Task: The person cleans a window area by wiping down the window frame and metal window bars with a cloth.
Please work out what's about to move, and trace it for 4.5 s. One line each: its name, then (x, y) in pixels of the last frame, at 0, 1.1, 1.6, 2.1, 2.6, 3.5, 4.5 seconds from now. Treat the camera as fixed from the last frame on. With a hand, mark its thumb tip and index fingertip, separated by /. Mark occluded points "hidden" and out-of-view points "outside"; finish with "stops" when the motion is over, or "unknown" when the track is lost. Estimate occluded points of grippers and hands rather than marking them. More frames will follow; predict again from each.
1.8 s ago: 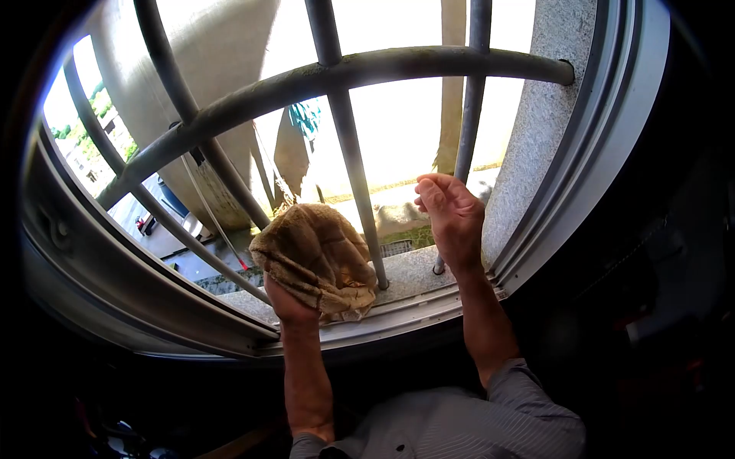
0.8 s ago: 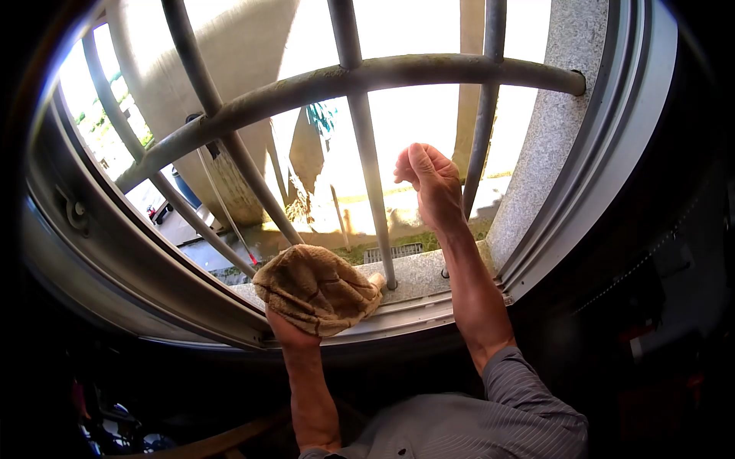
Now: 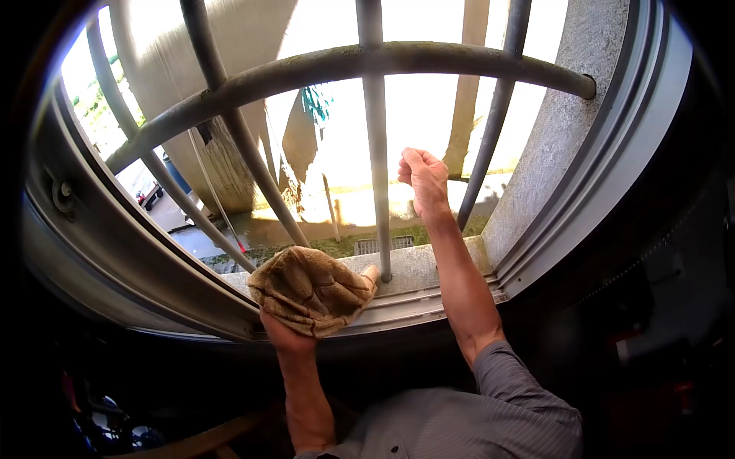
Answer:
right hand: (406, 147)/(402, 155) (396, 207)/(388, 209) (382, 207)/(374, 203) (387, 196)/(381, 197) (382, 213)/(375, 207) (398, 193)/(390, 201) (398, 234)/(394, 237)

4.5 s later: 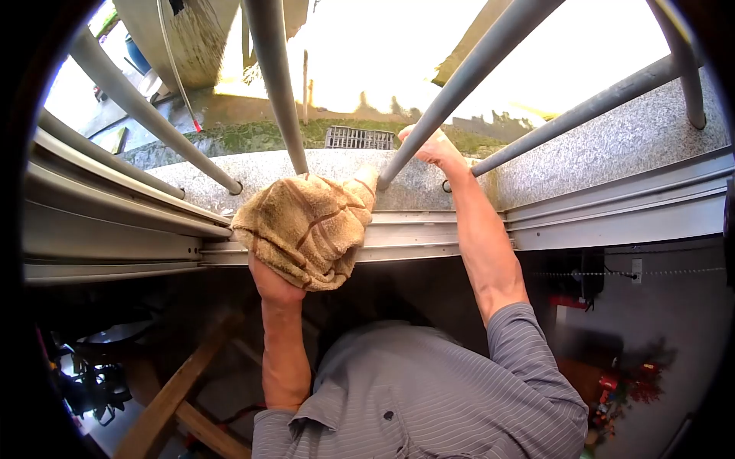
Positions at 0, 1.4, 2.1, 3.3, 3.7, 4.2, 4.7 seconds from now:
tan checked cloth: (304, 229) (323, 232) (327, 234) (296, 239) (315, 228) (342, 171) (355, 169)
left hand: (247, 229)/(274, 195) (240, 228)/(269, 196) (244, 231)/(271, 197) (253, 270)/(271, 232) (288, 235)/(307, 199) (365, 170)/(372, 178) (359, 172)/(353, 156)
right hand: (407, 138)/(400, 140) (416, 144)/(412, 125) (414, 143)/(415, 154) (373, 130)/(369, 131) (381, 119)/(368, 105) (386, 117)/(390, 81) (433, 129)/(431, 131)

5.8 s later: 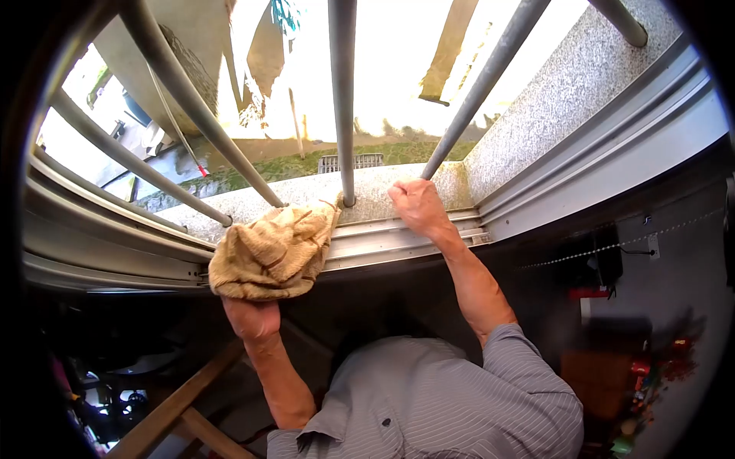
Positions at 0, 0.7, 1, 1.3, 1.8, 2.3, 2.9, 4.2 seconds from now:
tan checked cloth: (272, 252) (334, 238) (329, 238) (299, 248) (303, 238) stops
left hand: (219, 277)/(228, 244) (361, 256)/(336, 229) (335, 257)/(312, 233) (277, 272)/(273, 267) (262, 334)/(258, 327) (376, 233)/(376, 226) (374, 219)/(378, 219) (368, 223)/(376, 228)
right hand: (394, 187)/(397, 196) (388, 200)/(387, 186) (390, 189)/(395, 165) (377, 174)/(390, 140) (376, 195)/(388, 153) (382, 237)/(384, 182) (398, 243)/(393, 190) (403, 236)/(395, 193)

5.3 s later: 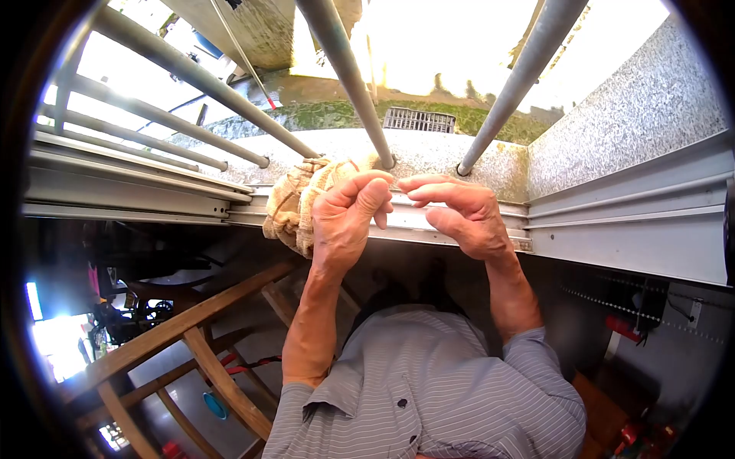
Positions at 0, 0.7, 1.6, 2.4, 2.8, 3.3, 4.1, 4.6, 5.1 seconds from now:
left hand: (380, 182)/(388, 178) (412, 203)/(417, 180) (353, 176)/(359, 171) (337, 166)/(335, 155) (343, 171)/(346, 165) (292, 142)/(301, 129) (300, 156)/(310, 137) (350, 214)/(353, 198) (321, 217)/(325, 202)
right hand: (429, 214)/(413, 198) (451, 187)/(416, 193) (434, 186)/(422, 168) (401, 146)/(416, 101) (354, 90)/(363, 71) outside (430, 97)/(416, 88) outside outside

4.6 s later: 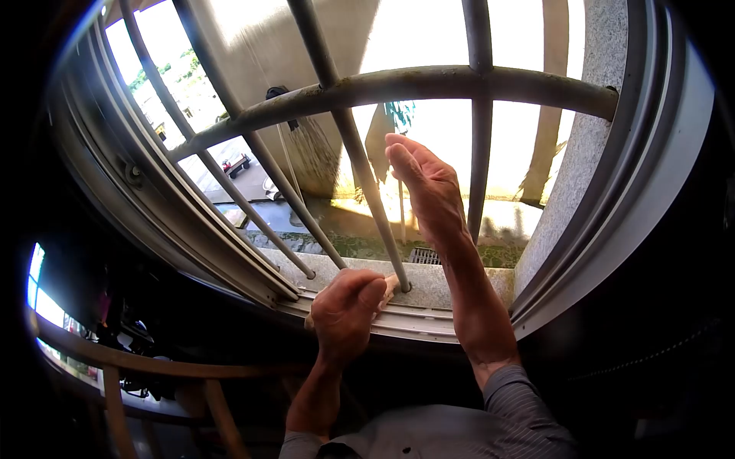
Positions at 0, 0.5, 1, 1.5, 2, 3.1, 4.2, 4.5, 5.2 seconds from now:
left hand: (379, 283)/(381, 279) (366, 284)/(368, 280) (398, 270)/(397, 264) (420, 282)/(418, 270) (431, 275)/(426, 270) (473, 231)/(469, 237) (474, 231)/(475, 242) (478, 243)/(477, 244) (480, 249)/(476, 243)
right hand: (396, 147)/(390, 139) (382, 150)/(372, 161) (425, 260)/(419, 259) (429, 283)/(420, 273) (439, 302)/(423, 287) (488, 365)/(482, 362) (493, 377)/(492, 372) (491, 380)/(490, 376) (490, 384)/(489, 380)

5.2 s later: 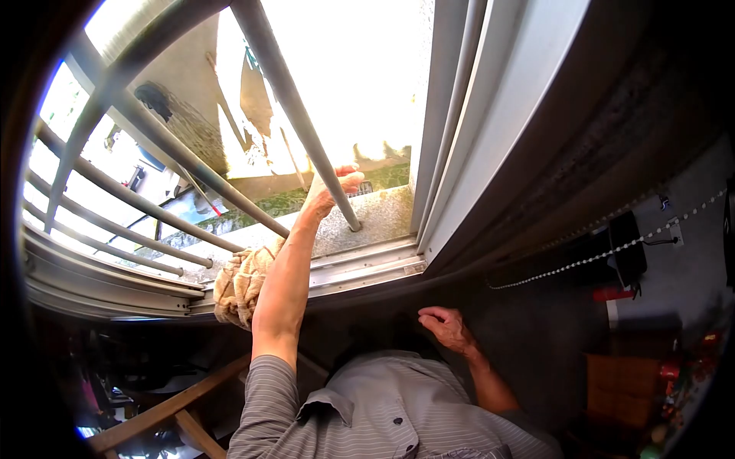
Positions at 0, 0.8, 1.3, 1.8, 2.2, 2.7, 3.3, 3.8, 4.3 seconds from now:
left hand: (360, 175)/(356, 170) (354, 171)/(356, 171) (350, 172)/(351, 179) (335, 172)/(338, 185) (345, 172)/(342, 179) (341, 171)/(342, 177) (346, 173)/(344, 153) (343, 185)/(330, 188) (320, 177)/(318, 170)
right hand: (422, 318)/(421, 312) (420, 313)/(418, 307) (420, 314)/(418, 306) (417, 314)/(413, 303) (417, 314)/(413, 305) (413, 314)/(407, 306) (410, 311)/(407, 302) (395, 318)/(393, 311) (357, 303)/(352, 276)

